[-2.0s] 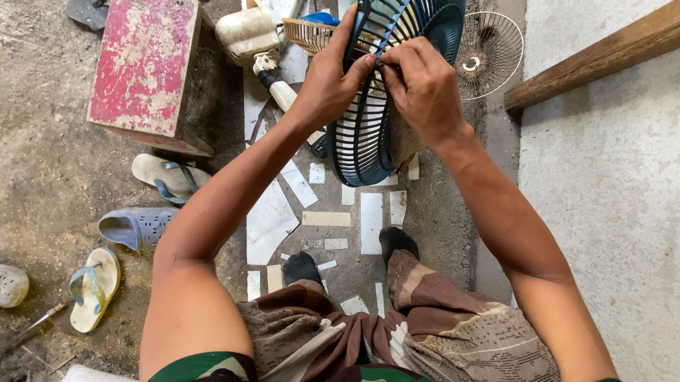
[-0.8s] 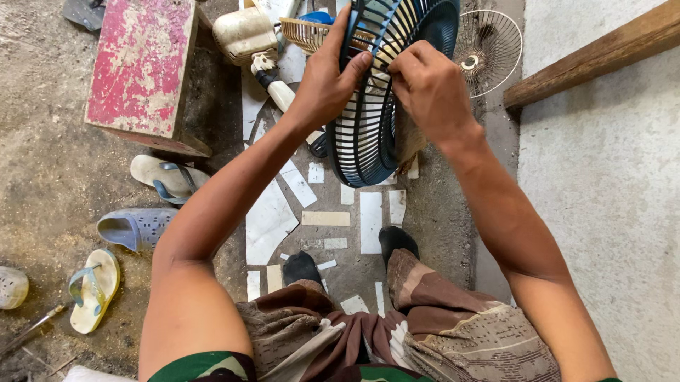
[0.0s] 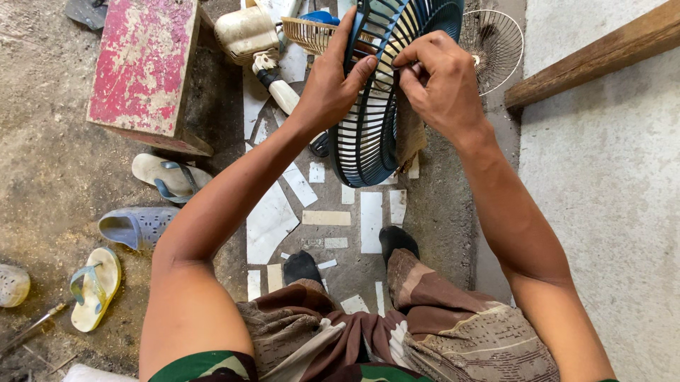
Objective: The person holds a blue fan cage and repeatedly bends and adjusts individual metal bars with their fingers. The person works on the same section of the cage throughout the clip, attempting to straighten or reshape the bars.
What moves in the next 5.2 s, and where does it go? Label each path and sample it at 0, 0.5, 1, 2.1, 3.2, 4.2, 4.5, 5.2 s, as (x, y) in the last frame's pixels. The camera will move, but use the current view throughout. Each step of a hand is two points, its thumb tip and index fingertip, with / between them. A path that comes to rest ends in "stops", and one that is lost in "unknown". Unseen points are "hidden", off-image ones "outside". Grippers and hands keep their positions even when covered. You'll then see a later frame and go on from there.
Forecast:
right hand: (408, 63)/(403, 61) (393, 61)/(390, 54) (392, 57)/(397, 56) (403, 64)/(402, 60) (411, 49)/(407, 47) (402, 53)/(403, 47) (394, 59)/(396, 51) (393, 56)/(393, 46)

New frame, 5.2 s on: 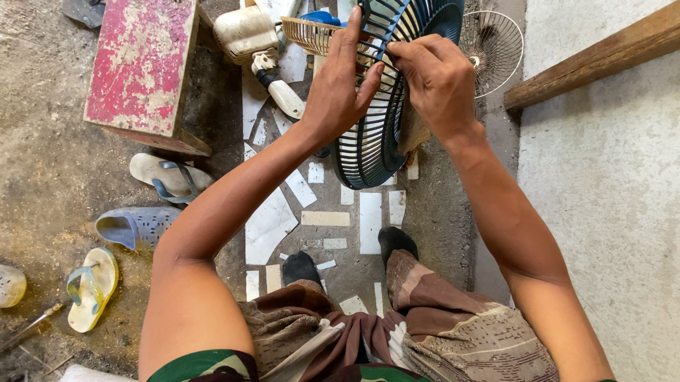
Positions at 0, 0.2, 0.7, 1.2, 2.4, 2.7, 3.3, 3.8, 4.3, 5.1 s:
right hand: (396, 57)/(395, 46) (403, 52)/(402, 50) (399, 55)/(401, 52) (398, 57)/(401, 56) (409, 66)/(410, 54) (428, 52)/(425, 46) (416, 54)/(414, 51) (414, 61)/(412, 53) (414, 61)/(413, 55) (424, 54)/(421, 50)

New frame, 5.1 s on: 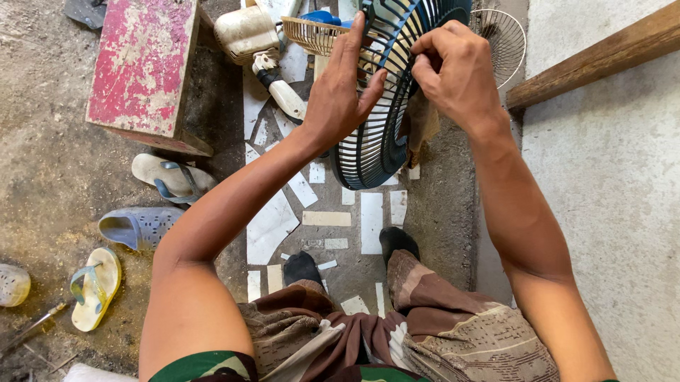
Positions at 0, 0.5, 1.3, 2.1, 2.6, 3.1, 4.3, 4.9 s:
blue fan cage: (398, 82) (398, 83) (391, 82) (374, 76) (373, 80) stops
brown sandpaper sheet: (422, 119) (422, 117) (407, 124) (379, 136) (378, 141) stops
left hand: (379, 75)/(355, 17) (378, 76)/(352, 16) (376, 75)/(329, 10) (352, 76)/(303, 10) (346, 78)/(301, 19) stops
right hand: (422, 53)/(420, 49) (413, 43)/(414, 41) (407, 71)/(408, 65) (366, 95)/(367, 85) (370, 99)/(364, 91) (363, 107)/(355, 100) (359, 102)/(360, 95) (358, 99)/(363, 92)

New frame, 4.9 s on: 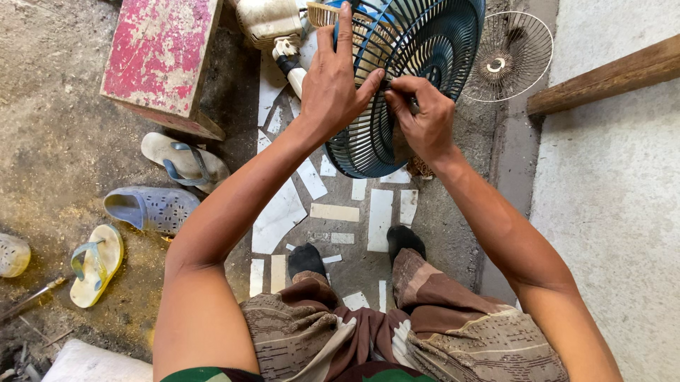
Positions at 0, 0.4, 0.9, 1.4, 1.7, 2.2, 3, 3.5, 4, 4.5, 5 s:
brown sandpaper sheet: (402, 141) (407, 145) (408, 144) (410, 146) (410, 147) (403, 146) (401, 147) (401, 147) (403, 145) (405, 145) (413, 153)
left hand: (378, 71)/(338, 5) (378, 72)/(337, 7) (381, 79)/(340, 8) (377, 84)/(336, 8) (377, 85)/(336, 9) (377, 84)/(334, 11) (377, 82)/(336, 8) (377, 82)/(335, 10) stops

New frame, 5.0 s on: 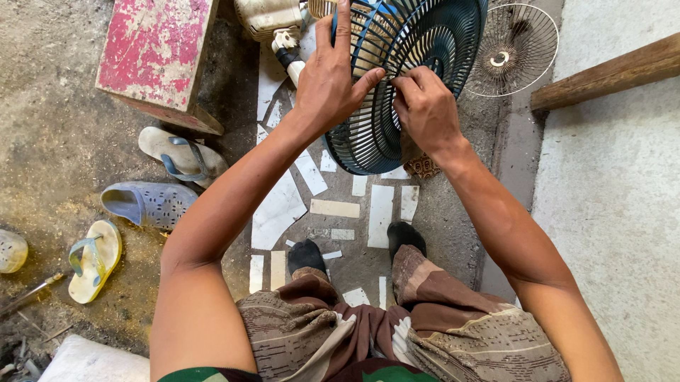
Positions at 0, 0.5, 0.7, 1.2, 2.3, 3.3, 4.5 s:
left hand: (380, 71)/outside (378, 69)/outside (376, 70)/outside (378, 70)/outside (378, 68)/outside (376, 69)/(332, 2) (355, 62)/(325, 18)
right hand: (398, 93)/(398, 81) (385, 95)/(385, 85) (388, 95)/(389, 85) (387, 95)/(387, 88) (385, 102)/(385, 93) (387, 102)/(387, 96) (400, 91)/(401, 83)

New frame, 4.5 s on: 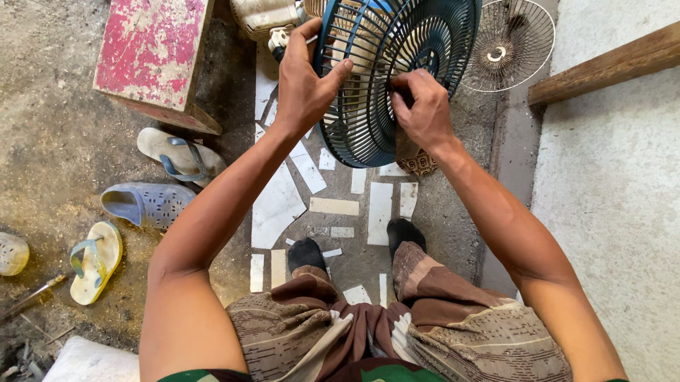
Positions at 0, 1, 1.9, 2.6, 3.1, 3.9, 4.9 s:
blue fan cage: (395, 64) (402, 70) (410, 72) (410, 73) (410, 73) (409, 73) (415, 73)
left hand: (349, 62)/(318, 18) (361, 77)/(337, 10) (380, 92)/(352, 12) (382, 91)/(355, 13) (382, 90)/(354, 12) (384, 92)/(353, 13) (390, 89)/(362, 9)
right hand: (395, 90)/(396, 83) (390, 89)/(390, 80) (386, 74)/(391, 74) (390, 78)/(396, 75) (390, 84)/(390, 75) (402, 82)/(401, 80) (392, 72)/(398, 68)

